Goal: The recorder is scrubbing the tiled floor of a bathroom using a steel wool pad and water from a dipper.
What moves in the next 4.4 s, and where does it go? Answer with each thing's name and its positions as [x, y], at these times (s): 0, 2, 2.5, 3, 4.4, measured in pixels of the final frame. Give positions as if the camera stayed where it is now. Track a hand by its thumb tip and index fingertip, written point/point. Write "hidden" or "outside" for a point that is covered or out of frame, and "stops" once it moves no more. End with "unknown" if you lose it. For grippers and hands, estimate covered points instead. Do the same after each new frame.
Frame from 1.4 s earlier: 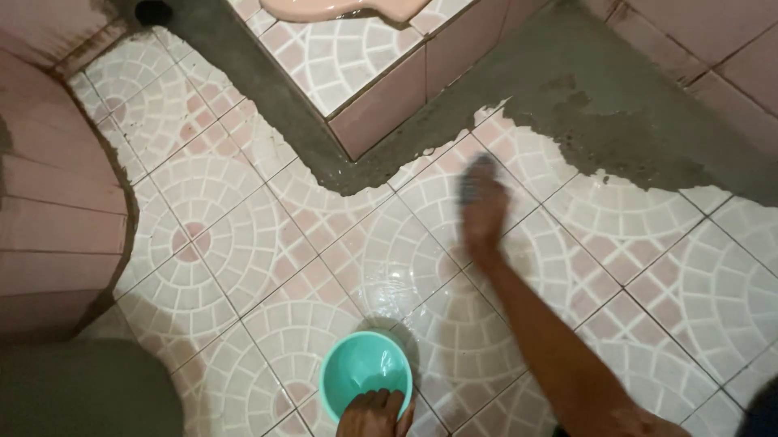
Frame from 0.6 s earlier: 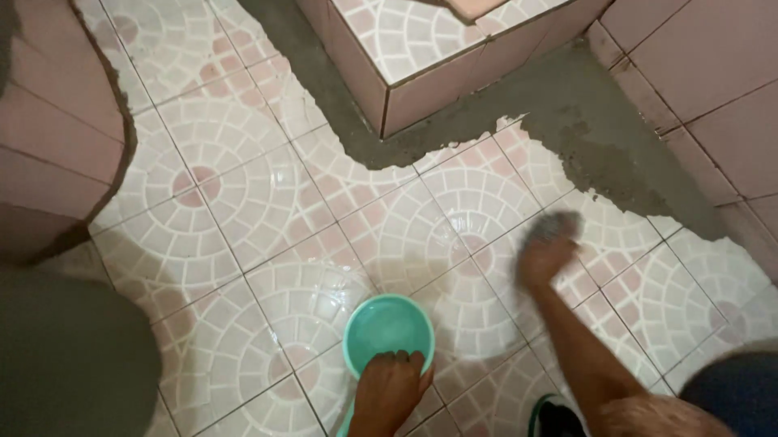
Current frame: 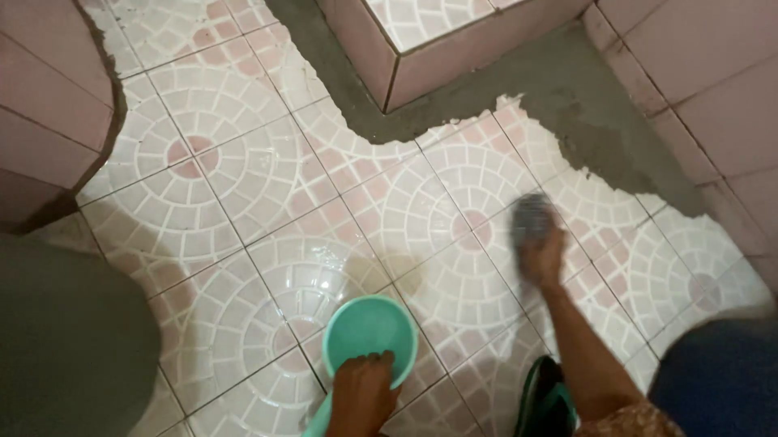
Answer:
grey steel wool pad: [530, 218] [306, 145] [307, 297] [282, 364] [221, 348]
turquoise plastic water dipper: [371, 341] hidden hidden outside outside
right hand: [517, 233]/[523, 211] [326, 174]/[303, 144] [308, 309]/[307, 299] [293, 381]/[287, 361] [246, 351]/[238, 342]

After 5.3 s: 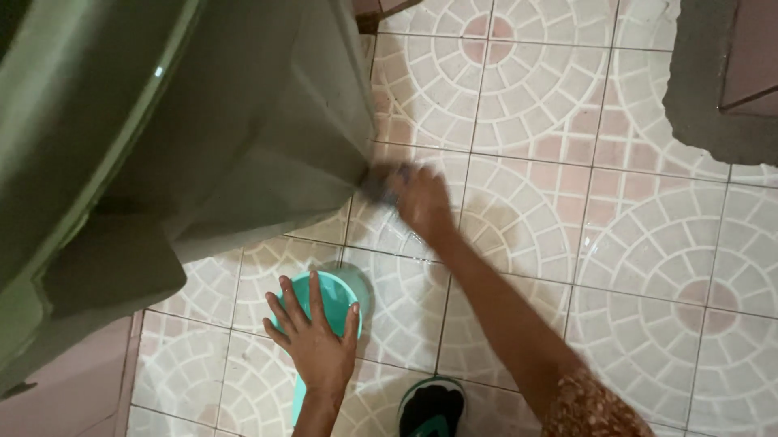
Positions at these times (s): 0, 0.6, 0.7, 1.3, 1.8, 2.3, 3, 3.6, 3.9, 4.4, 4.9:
grey steel wool pad: [387, 183] [420, 230] [465, 159] [479, 245] [500, 323] [638, 260] [603, 269] [564, 174] [494, 351] [533, 256] outside
left hand: [355, 304]/[310, 272] [358, 305]/[314, 272] [357, 307]/[315, 272] [360, 308]/[320, 272] [438, 331]/[402, 278] [450, 328]/[418, 275] [452, 326]/[419, 275] [452, 319]/[418, 272] [459, 320]/[428, 268] [461, 318]/[428, 269] [467, 320]/[436, 272]
right hand: [403, 198]/[392, 181] [438, 247]/[417, 226] [472, 189]/[463, 157] [477, 247]/[466, 239] [518, 335]/[496, 308] [649, 276]/[661, 253] [603, 290]/[610, 257] [551, 208]/[557, 168] [510, 374]/[487, 346] [533, 269]/[539, 236] [756, 297]/outside

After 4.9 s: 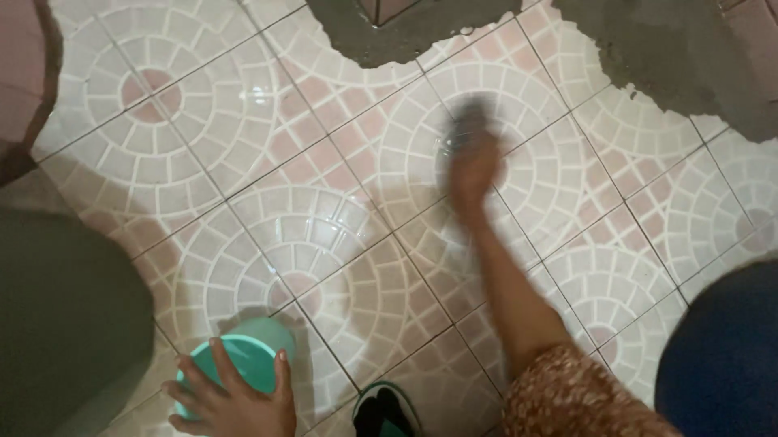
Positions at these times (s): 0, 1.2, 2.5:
grey steel wool pad: [468, 125] [393, 142] [316, 327]
right hand: [459, 142]/[466, 115] [390, 168]/[384, 138] [326, 320]/[318, 305]

